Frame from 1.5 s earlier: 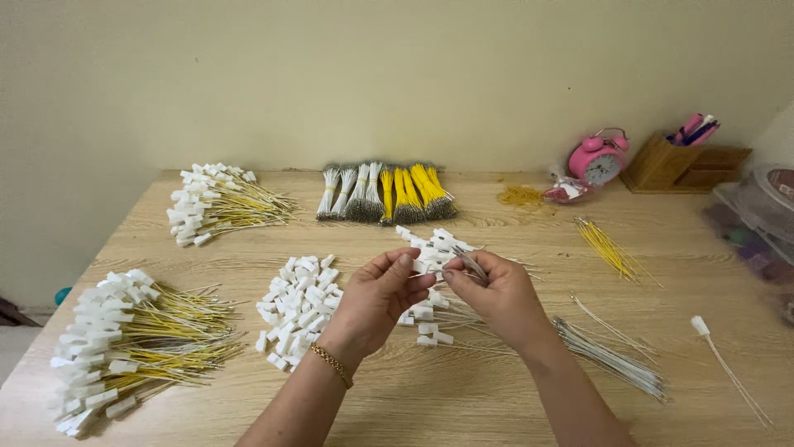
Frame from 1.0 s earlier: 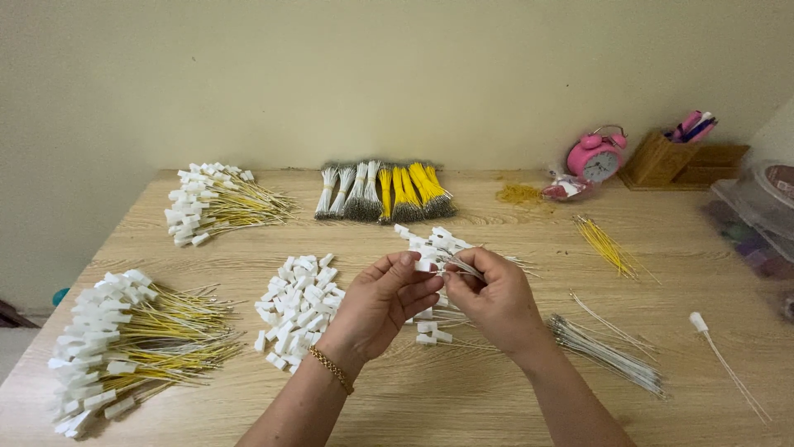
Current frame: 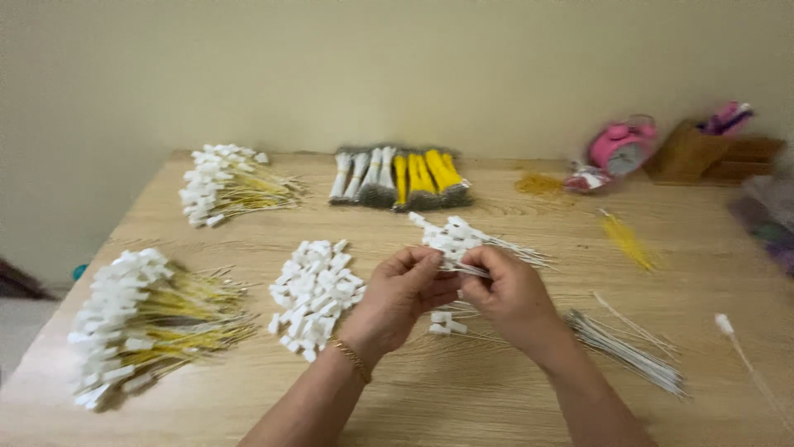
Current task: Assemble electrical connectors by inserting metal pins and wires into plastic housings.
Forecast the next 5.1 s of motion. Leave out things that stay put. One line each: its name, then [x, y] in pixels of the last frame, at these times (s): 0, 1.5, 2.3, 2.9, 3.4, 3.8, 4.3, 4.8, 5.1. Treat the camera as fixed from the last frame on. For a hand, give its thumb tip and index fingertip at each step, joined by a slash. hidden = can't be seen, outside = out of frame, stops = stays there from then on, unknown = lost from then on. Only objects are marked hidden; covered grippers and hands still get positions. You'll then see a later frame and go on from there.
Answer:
bunch of white wires: [470, 269] [474, 262] [473, 263] [467, 264] [503, 226] [490, 242] [475, 259] stops
white plastic connector housing: hidden [442, 262] [438, 265] [449, 266] [436, 283] hidden hidden hidden hidden
white plastic connector housing: hidden hidden hidden hidden hidden hidden [426, 251] [440, 259] [433, 258]
left hand: [434, 255]/[434, 259] [437, 264]/[443, 256] [432, 264]/[435, 256] [441, 267]/[438, 260] [447, 289]/[443, 277] [342, 251]/[336, 250] [422, 254]/[430, 245] [432, 261]/[439, 256] [421, 261]/[434, 247]
right hand: [461, 284]/[462, 272] [459, 276]/[456, 270] [461, 275]/[455, 277] [457, 276]/[455, 279] [503, 233]/[494, 230] [471, 253]/[469, 244] [460, 262]/[458, 265] [458, 270]/[454, 267] [463, 268]/[458, 274]

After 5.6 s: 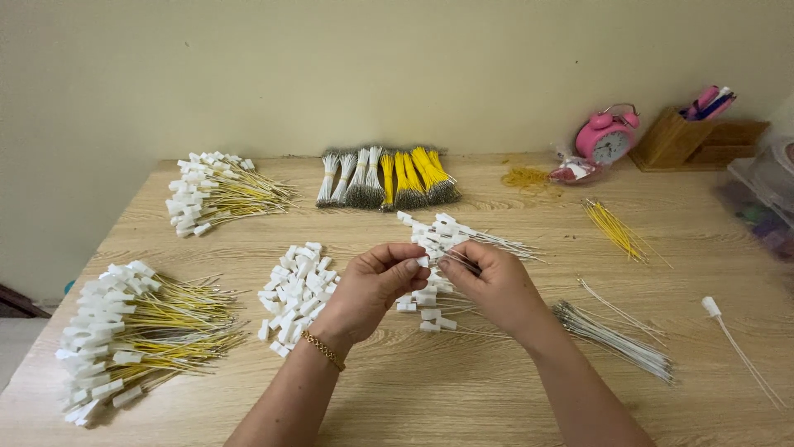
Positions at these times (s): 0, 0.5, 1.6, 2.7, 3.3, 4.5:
bunch of white wires: [460, 260] [448, 261] [444, 255] [457, 263] [445, 256] [461, 260]
left hand: [412, 263]/[418, 251] [416, 263]/[422, 253] [328, 248]/[303, 247] [430, 256]/[434, 253] [427, 258]/[433, 257] [418, 258]/[423, 255]

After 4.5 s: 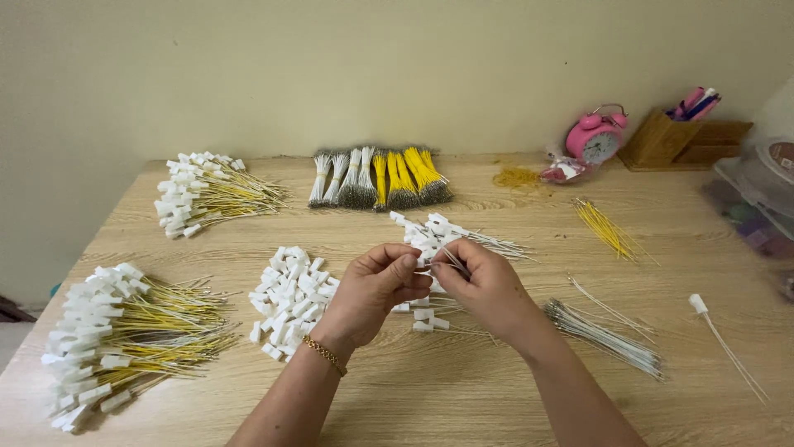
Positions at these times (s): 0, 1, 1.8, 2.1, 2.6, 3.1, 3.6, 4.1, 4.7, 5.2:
bunch of white wires: [453, 260] [433, 261] [438, 252] [435, 257] [451, 254] [446, 258] [443, 260] [438, 261] [430, 263] [438, 259]
left hand: [409, 258]/[415, 255] [317, 249]/[307, 254] [410, 251]/[413, 245] [415, 254]/[419, 254] [391, 241]/[406, 243] [388, 239]/[404, 243] [394, 241]/[405, 248] [392, 242]/[405, 252] [406, 249]/[410, 257] [334, 278]/[330, 277]

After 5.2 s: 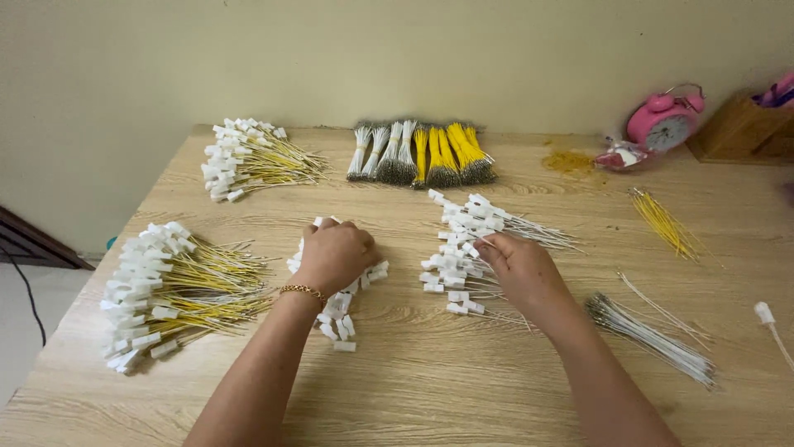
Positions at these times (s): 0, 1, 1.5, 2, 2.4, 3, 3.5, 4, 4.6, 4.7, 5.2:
left hand: [376, 254]/[371, 253] [396, 241]/[406, 217] [469, 237]/[470, 231] [467, 237]/[469, 234] [464, 235]/[467, 233] [440, 221]/[450, 218] [444, 229]/[450, 214] [447, 232]/[450, 214] [450, 233]/[452, 216] [452, 233]/[454, 217] [459, 238]/[459, 224]
right hand: [492, 254]/[477, 255] [478, 247]/[479, 245] [476, 250]/[473, 243] [475, 246]/[474, 242] [476, 246]/[476, 243] [484, 242]/[477, 247] [487, 236]/[477, 249] [489, 237]/[483, 250] [484, 250]/[480, 250] [481, 251]/[479, 252] [478, 253]/[479, 255]

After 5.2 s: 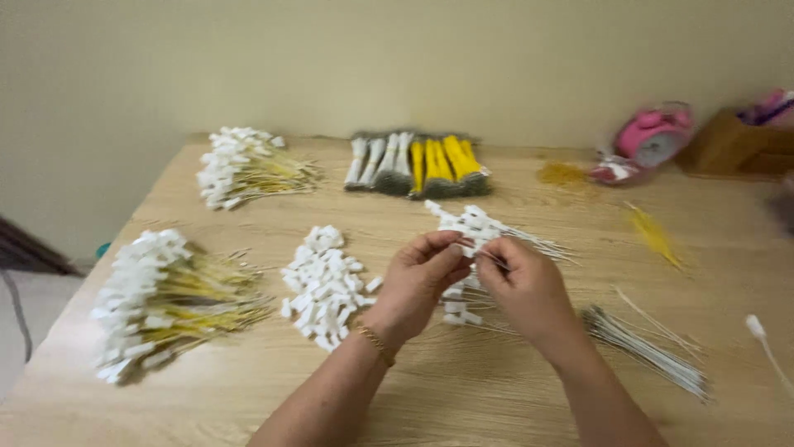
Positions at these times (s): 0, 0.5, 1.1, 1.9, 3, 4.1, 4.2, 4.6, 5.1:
pair of loose white wires: [655, 322] [655, 322] [655, 322] [655, 322] [655, 322] [637, 292] [627, 288] [560, 259] [492, 268]
left hand: [460, 251]/[459, 237] [454, 262]/[455, 234] [387, 277]/[385, 268] [447, 235]/[442, 227] [455, 244]/[451, 237] [361, 284]/[365, 271] [375, 307]/[367, 294] [373, 304]/[372, 304] [408, 266]/[415, 254]
right hand: [479, 266]/[479, 268] [482, 263]/[477, 269] [480, 254]/[474, 240] [485, 262]/[479, 259] [480, 253]/[478, 252] [640, 294]/[643, 312] [665, 265]/[670, 274] [535, 259]/[528, 252] [472, 265]/[472, 262]

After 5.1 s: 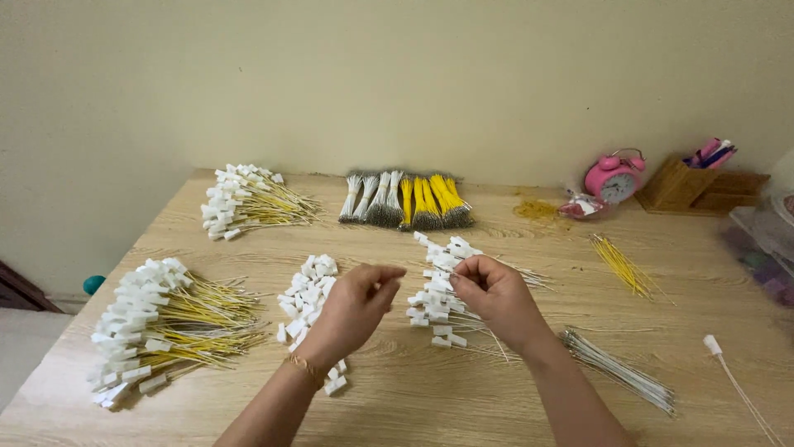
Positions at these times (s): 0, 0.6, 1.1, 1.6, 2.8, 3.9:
pair of loose white wires: [469, 286] [469, 275] [469, 277] [468, 280] [456, 274] [461, 277]
white plastic connector housing: hidden [442, 279] [427, 270] [437, 276] hidden hidden
left hand: [396, 287]/[402, 277] [437, 276]/[444, 272] [409, 261]/[423, 257] [418, 266]/[429, 266] [366, 280]/[366, 267] [414, 255]/[421, 242]

